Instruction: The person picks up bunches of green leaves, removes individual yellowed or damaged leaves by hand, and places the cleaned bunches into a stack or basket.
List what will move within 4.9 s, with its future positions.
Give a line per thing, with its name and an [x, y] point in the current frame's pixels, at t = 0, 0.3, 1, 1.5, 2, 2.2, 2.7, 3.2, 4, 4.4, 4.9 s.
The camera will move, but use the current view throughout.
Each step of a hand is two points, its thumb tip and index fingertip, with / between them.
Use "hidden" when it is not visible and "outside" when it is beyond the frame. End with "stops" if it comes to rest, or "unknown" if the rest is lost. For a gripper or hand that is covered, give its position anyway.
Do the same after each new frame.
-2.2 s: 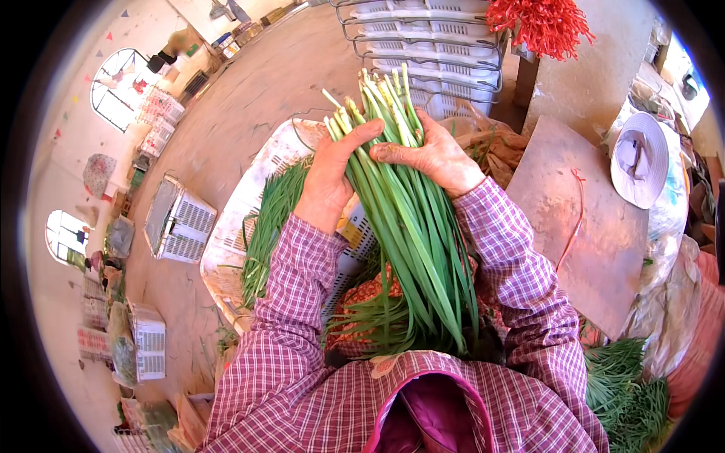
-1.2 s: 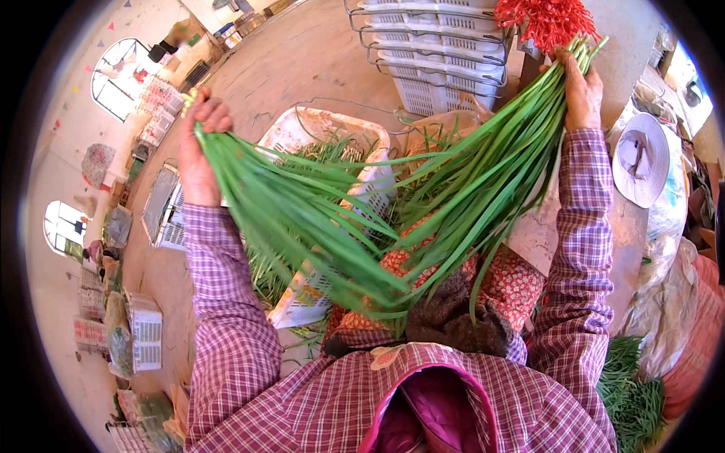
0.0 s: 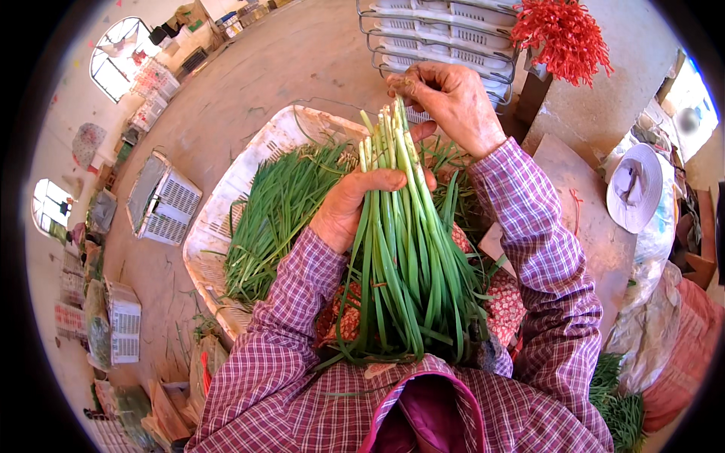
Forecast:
bunch of green garlic leaves: [402, 232] [407, 232] [411, 240] [423, 264] [334, 80] [308, 80] [367, 64] [376, 171] [377, 234] stops
single green leaf: hidden hidden hidden hidden hidden hidden hidden hidden [396, 201] [445, 161] [475, 150]
left hand: [401, 179]/[425, 142] [406, 180]/[431, 143] [409, 182]/[433, 154] [423, 186]/[437, 190] outside outside [538, 108]/[557, 97] [492, 230]/[508, 220] [476, 291]/[488, 279] [468, 301]/[469, 297] [456, 296]/[462, 278]
right hand: [396, 83]/[400, 96] [465, 45]/[467, 47] [403, 81]/[398, 49] [368, 160]/[371, 150] [421, 162]/[419, 129] [454, 199]/[450, 186] [420, 134]/[438, 89] [470, 201]/[474, 186] [418, 236]/[425, 230] [475, 182]/[465, 185] [506, 172]/[494, 168]

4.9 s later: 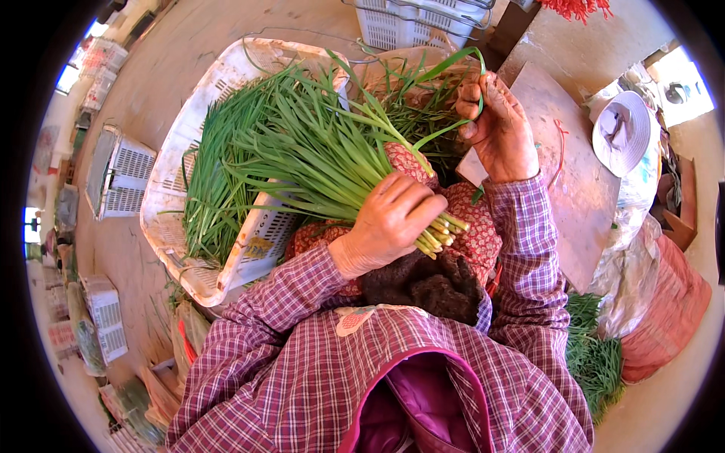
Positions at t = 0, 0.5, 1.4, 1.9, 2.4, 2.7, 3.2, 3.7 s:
bunch of green garlic leaves: [334, 159] [322, 163] [337, 169] [333, 169] [334, 174] [416, 123] [696, 232] [581, 197]
single green leaf: [455, 57] [472, 120] hidden hidden hidden hidden hidden hidden
single long green leaf: hidden hidden hidden [352, 107] [399, 19] hidden hidden hidden
left hand: [434, 227]/[441, 206] [429, 216]/[453, 157] [446, 243]/[453, 230] [447, 242]/[452, 232] [440, 242]/[441, 234] [413, 131]/[413, 107] [647, 56]/[645, 41] [555, 136]/[551, 133]
right hand: [493, 83]/[479, 78] [502, 153]/[491, 147] [380, 130]/[377, 127] [378, 148]/[381, 139] [480, 64]/[464, 66] [454, 100]/[466, 83] unknown

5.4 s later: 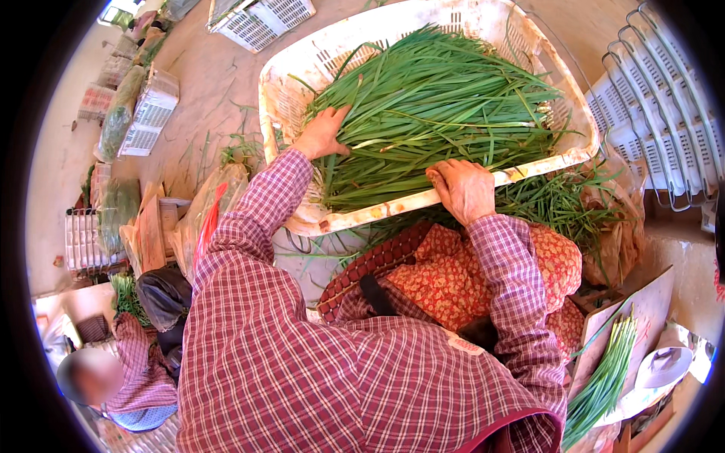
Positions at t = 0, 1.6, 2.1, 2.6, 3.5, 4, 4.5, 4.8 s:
bunch of green garlic leaves: [425, 96] [415, 91] [420, 93] [428, 91] [447, 111] [478, 120] [529, 129] [642, 142]
yellowed withered leaf: hidden hidden hidden hidden hidden hidden [577, 141] [705, 260]
left hand: [349, 148]/[346, 109] [313, 124]/[316, 99] [322, 159]/[316, 110] [314, 129]/[306, 112] [366, 69]/[382, 49] [480, 114]/[474, 59] [494, 125]/[507, 83] [414, 130]/[425, 103]
right hand: [429, 175]/[436, 173] [430, 173]/[439, 174] [429, 173]/[438, 174] [421, 174]/[431, 144] [444, 112]/[484, 69] [476, 98]/[504, 68] [558, 98]/[572, 88] unknown

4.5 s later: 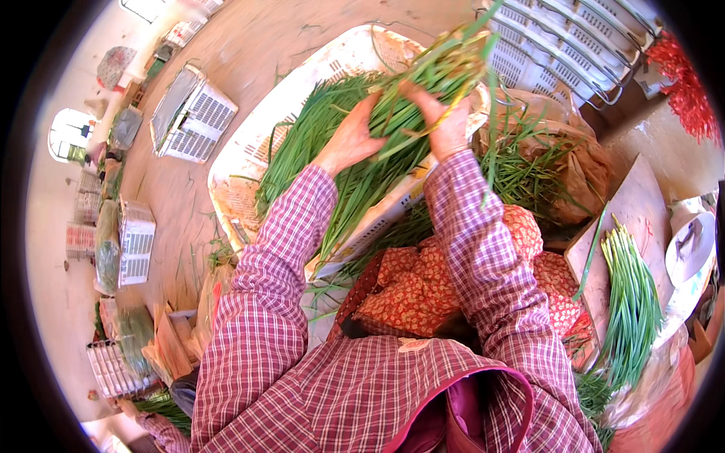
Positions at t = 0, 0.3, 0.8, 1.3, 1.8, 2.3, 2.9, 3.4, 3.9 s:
bunch of green garlic leaves: [397, 130] [515, 67] [422, 153] [437, 189] [463, 214] [401, 185] [369, 136] [363, 126] [380, 129]
yellowed withered leaf: [447, 111] [647, 117] [539, 147] [529, 160] [558, 185] [543, 136] [519, 81] [548, 97] [494, 107]
left hand: [387, 141]/[382, 100] [336, 178]/[337, 152] [383, 135]/[408, 120] [394, 264]/[414, 225] [411, 319]/[451, 272] [351, 269]/[348, 208] [339, 207]/[330, 155] [319, 175]/[310, 127] [329, 167]/[328, 117]
right hand: [403, 89]/[421, 70] [626, 54]/[611, 36] [522, 89]/[496, 69] [514, 113]/[488, 91] [539, 106]/[536, 74] [614, 68]/[602, 92] [482, 89]/[501, 94] [523, 100]/[528, 105] [465, 113]/[478, 119]

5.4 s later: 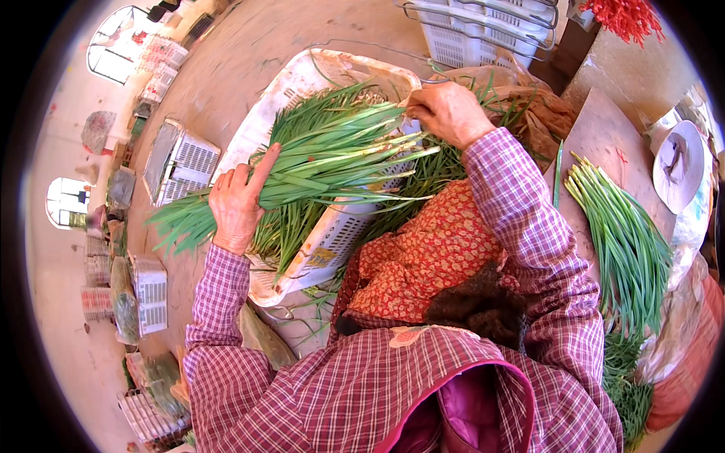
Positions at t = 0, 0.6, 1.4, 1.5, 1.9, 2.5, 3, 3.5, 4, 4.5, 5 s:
bunch of green garlic leaves: [312, 164] [311, 165] [311, 170] [303, 164] [304, 159] [307, 162] [310, 161] [317, 164] [315, 164] [314, 165] [293, 149]
thin wilted leaf: hidden hidden [428, 108] [458, 112] hidden hidden hidden hidden hidden hidden hidden
left hand: [256, 191]/[276, 145] [248, 190]/[263, 150] [253, 193]/[262, 152] [245, 197]/[253, 155] [254, 188]/[263, 149] [250, 187]/[270, 145] [255, 182]/[276, 140] [273, 174]/[294, 134] [275, 173]/[294, 131] [273, 170]/[300, 126] [259, 166]/[260, 128]
right hand: [414, 112]/[418, 104] [408, 113]/[412, 110] [452, 99]/[456, 100] [491, 97]/[497, 98] [397, 119]/[398, 113] [412, 121]/[410, 113] [473, 101]/[475, 100] [367, 157]/[361, 146] [356, 161]/[358, 149] [352, 158]/[358, 150] [481, 150]/[485, 146]

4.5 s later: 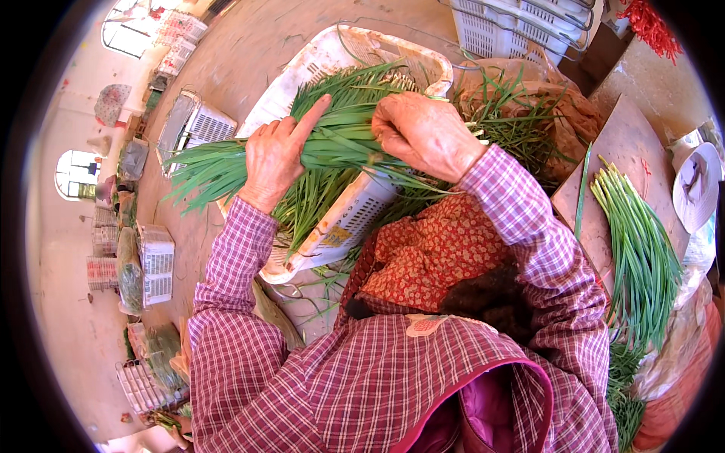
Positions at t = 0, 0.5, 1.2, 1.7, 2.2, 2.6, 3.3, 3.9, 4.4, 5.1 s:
bunch of green garlic leaves: [340, 140] [317, 123] [343, 115] [341, 116] [335, 118] [337, 120] [345, 132] [352, 143] [363, 142] [365, 147]
left hand: [295, 143]/[328, 99] [280, 139]/[285, 99] [307, 145]/[302, 101] [298, 157]/[291, 124] [295, 166]/[291, 131] [314, 188]/[309, 154] [316, 203]/[303, 171] [324, 214]/[317, 178] [332, 218]/[326, 179] [324, 216]/[324, 183]
right hand: [383, 136]/[389, 129] [512, 142]/[515, 139] [411, 95]/[414, 94] [450, 92]/[458, 77] [516, 79]/[519, 74] [463, 90]/[466, 66] [426, 104]/[438, 88] [486, 87]/[495, 74] [428, 103]/[434, 102] [435, 97]/[432, 92]

